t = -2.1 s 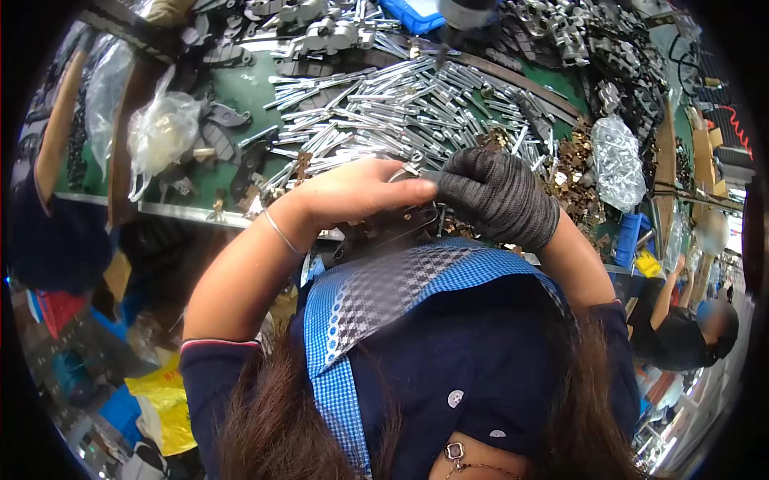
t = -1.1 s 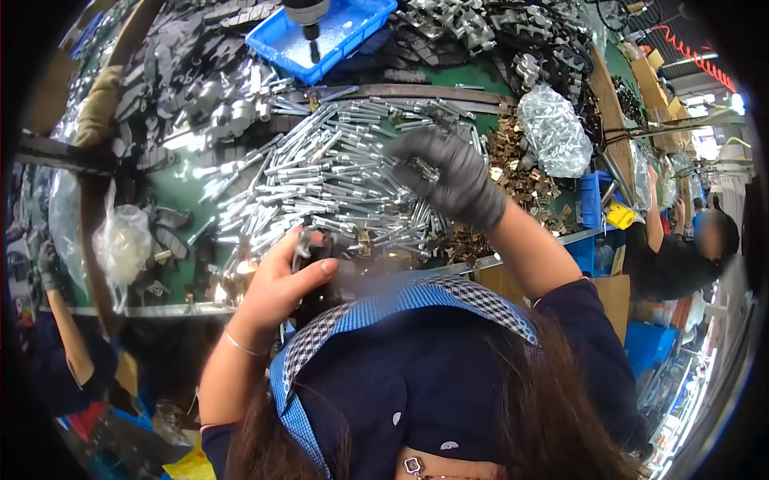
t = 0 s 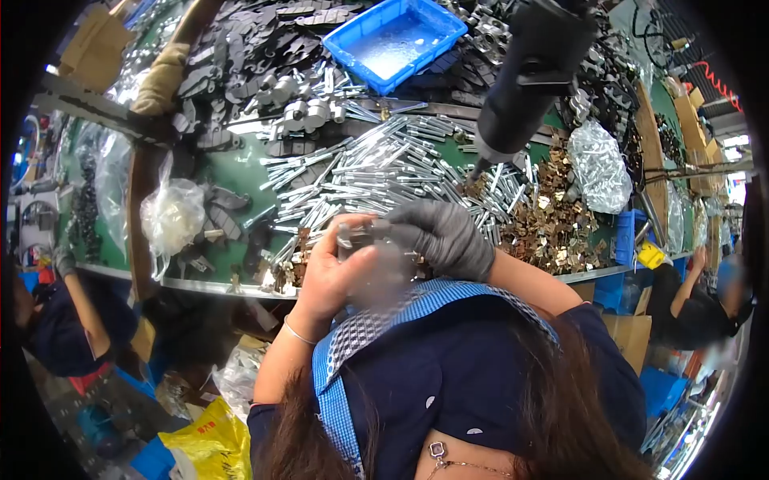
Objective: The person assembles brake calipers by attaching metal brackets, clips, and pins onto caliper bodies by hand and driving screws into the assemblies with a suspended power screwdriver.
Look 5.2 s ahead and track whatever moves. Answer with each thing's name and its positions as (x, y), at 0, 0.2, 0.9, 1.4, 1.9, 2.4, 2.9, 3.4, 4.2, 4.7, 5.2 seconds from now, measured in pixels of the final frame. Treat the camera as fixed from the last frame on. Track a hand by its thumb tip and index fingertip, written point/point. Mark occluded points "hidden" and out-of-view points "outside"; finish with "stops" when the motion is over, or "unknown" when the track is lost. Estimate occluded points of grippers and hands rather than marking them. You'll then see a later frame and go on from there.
black suspended power screwdriver: (529, 72) (529, 72) (529, 72) (529, 72) (529, 72) (529, 72) (529, 72) (529, 72) (529, 72) (361, 1) (432, 5)
silver brake caliper with black bracket: (375, 252) (376, 251) (291, 250) (240, 281) (317, 268) (342, 277) (347, 274) (352, 268) (345, 254) (309, 233) (351, 242)
dark brake pad: hidden hidden hidden (212, 138) (302, 260) (333, 263) hidden hidden hidden hidden hidden
silver threaded pin: (384, 228) (383, 228) (279, 215) (226, 254) hidden hidden hidden (351, 244) (342, 228) hidden hidden
left hand: (373, 252)/(372, 221) (381, 252)/(380, 223) (271, 232)/(281, 202) (209, 268)/(229, 241) (290, 224)/(330, 230) (306, 243)/(358, 243) (341, 262)/(345, 233) (328, 262)/(335, 237) (318, 243)/(328, 221) (266, 200)/(315, 186) (316, 210)/(360, 204)
right hand: (398, 237)/(389, 230) (397, 236)/(390, 221) (269, 198)/(253, 155) (229, 143)/(237, 132) (327, 246)/(301, 248) (363, 274)/(315, 244) (355, 267)/(321, 234) (375, 253)/(369, 247) (359, 232)/(358, 227) (308, 74)/outside (311, 67)/outside

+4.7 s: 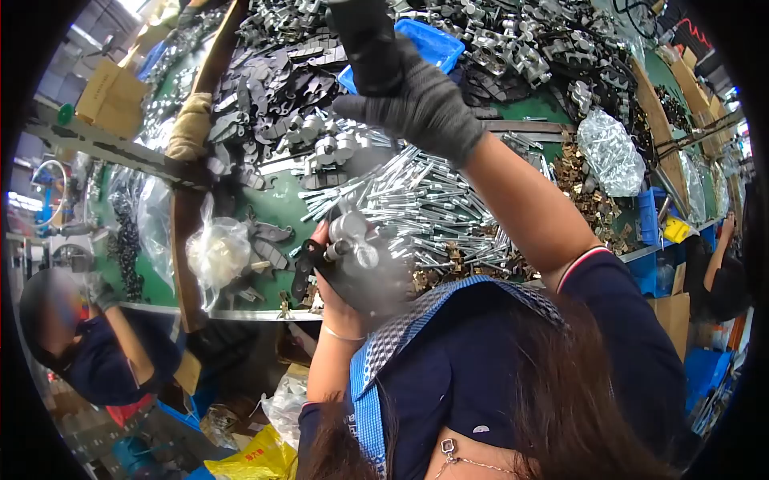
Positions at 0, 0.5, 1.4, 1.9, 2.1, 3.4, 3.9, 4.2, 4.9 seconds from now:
black suspended power screwdriver: (368, 42) (447, 49) (439, 74) (483, 106) (492, 18) stops
silver brake caliper with black bracket: (354, 252) (393, 255) (398, 273) (324, 255) (326, 216) hidden hidden hidden hidden
silver twin-piston caliper body: (340, 150) (340, 150) (340, 150) (340, 150) (340, 150) (340, 150) (340, 148) (350, 162) (372, 232)
left hand: (312, 226)/(354, 210) (358, 231)/(397, 220) (372, 244)/(410, 234) (283, 240)/(311, 221) (310, 207)/(323, 190) (295, 236)/(296, 229) (339, 159)/(322, 134) (335, 179)/(330, 156) (316, 236)/(345, 228)
right hand: (338, 113)/(359, 44) (365, 118)/(356, 38) (424, 125)/(410, 54) (481, 152)/(504, 100) (378, 262)/(380, 225) (542, 43)/(529, 34) (480, 190)/(461, 173) (389, 170)/(379, 155) (370, 217)/(343, 189)

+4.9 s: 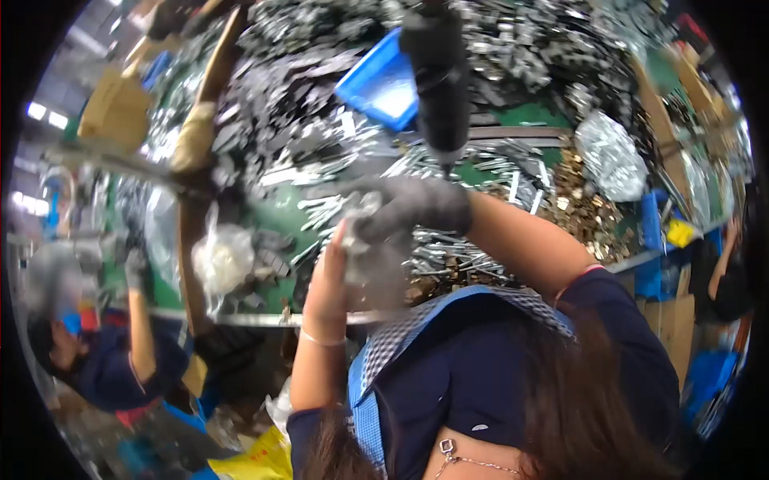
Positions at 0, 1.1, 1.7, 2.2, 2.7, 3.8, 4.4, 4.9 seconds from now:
silver twin-piston caliper body: (370, 240) (359, 271) (389, 244) (395, 259) (368, 251) (342, 254) (369, 223) (361, 234)
black bracket with brass pins: hidden hidden hidden hidden (538, 29) hidden (447, 197) (410, 223)
left hand: (315, 245)/(343, 237) (309, 261)/(378, 223) (354, 222)/(390, 206) (349, 246)/(391, 227) (325, 248)/(367, 223) (297, 262)/(327, 224) (338, 219)/(353, 209) (350, 228)/(342, 214)
right hand: (362, 228)/(338, 200) (557, 92)/(557, 91) (662, 154)/(665, 160) (647, 142)/(651, 144) (544, 36)/(531, 31) (457, 57)/(452, 63) (453, 196)/(437, 190) (409, 220)/(400, 219)

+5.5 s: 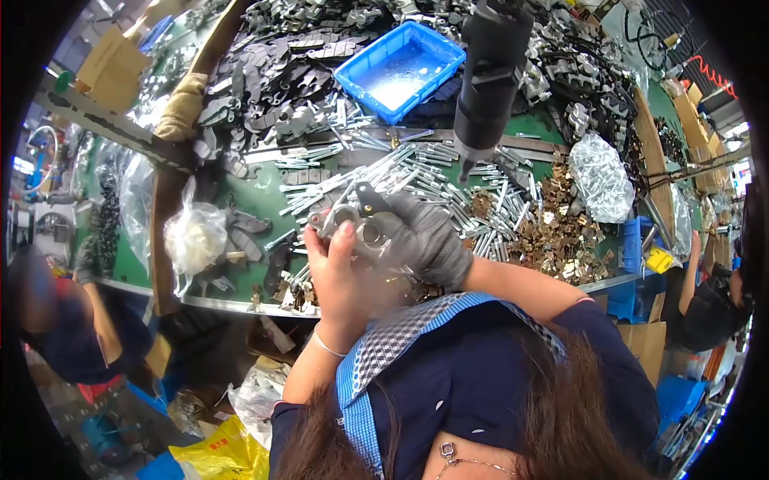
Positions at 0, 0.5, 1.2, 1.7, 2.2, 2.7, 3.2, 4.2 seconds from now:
silver twin-piston caliper body: (354, 230) (294, 207) (292, 213) stops
silver twin-piston caliper body: (294, 122) (294, 122) (293, 113) (410, 207) (379, 230) (354, 248) (354, 250) (241, 277)
black bracket with brass pins: (379, 210) (309, 209) hidden hidden hidden hidden hidden hidden
left hand: (346, 228)/(332, 209) (288, 205)/(279, 183) (311, 134)/(293, 105) (344, 229)/(306, 180) (340, 225)/(388, 224) (353, 207)/(395, 202) (298, 243)/(359, 210) (198, 288)/(241, 236)
right hand: (376, 221)/(371, 210) (413, 185)/(400, 166) (445, 201)/(431, 180) (423, 183)/(389, 171) (493, 158)/(485, 140) (647, 167)/(647, 168) (531, 97)/(524, 85) (424, 69)/(425, 68)

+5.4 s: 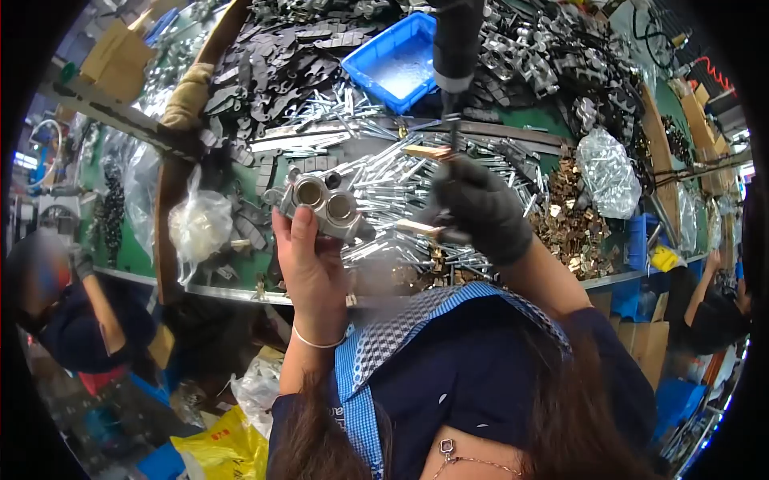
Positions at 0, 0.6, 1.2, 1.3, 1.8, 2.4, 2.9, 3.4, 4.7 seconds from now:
silver twin-piston caliper body: (322, 204) (330, 214) (335, 220) (329, 218) (258, 208) (251, 183) stops
black bracket with brass pins: (447, 192) (381, 204) (359, 197) (349, 193) (280, 181) (265, 192) hidden hidden hidden
left hand: (295, 210)/(304, 187) (314, 217)/(301, 198) (323, 218)/(312, 203) (324, 224)/(309, 207) (222, 199)/(241, 181) (243, 158)/(239, 150) (235, 85)/(226, 82) (94, 181)/(90, 162) (102, 387)/(85, 375)
right hand: (454, 187)/(432, 165) (386, 210)/(372, 206) (367, 208)/(358, 198) (357, 213)/(351, 199) (405, 179)/(386, 168) (466, 192)/(458, 186) (507, 183)/(497, 185) (454, 206)/(447, 199) unknown

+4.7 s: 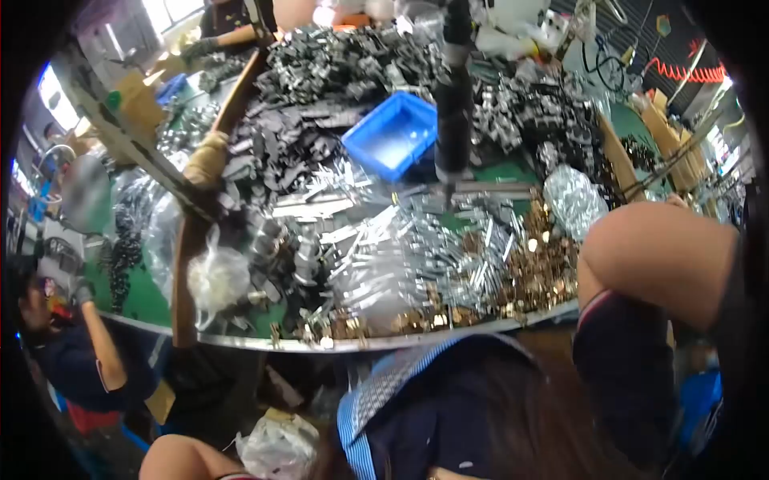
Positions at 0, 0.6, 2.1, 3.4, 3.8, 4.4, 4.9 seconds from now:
silver twin-piston caliper body: (267, 242) (267, 242) (235, 223) (256, 225) stops
silver caliper casting: (548, 156) (548, 156) hidden (554, 154) (576, 79) hidden hidden
silver twin-piston caliper body: hidden hidden hidden hidden hidden (474, 118) (428, 254)
left hand: (121, 387)/(102, 374) (329, 266)/(301, 245) (241, 226)/(228, 208) (229, 268)/(224, 260) (231, 249)/(223, 247) (296, 266)/(293, 255) (427, 259)/(425, 243)
right hand: (715, 175)/(690, 107) (416, 243)/(412, 232) (538, 144)/(544, 140) (550, 152)/(558, 152) (587, 82)/(591, 88) (483, 118)/(484, 98) (438, 254)/(428, 212)

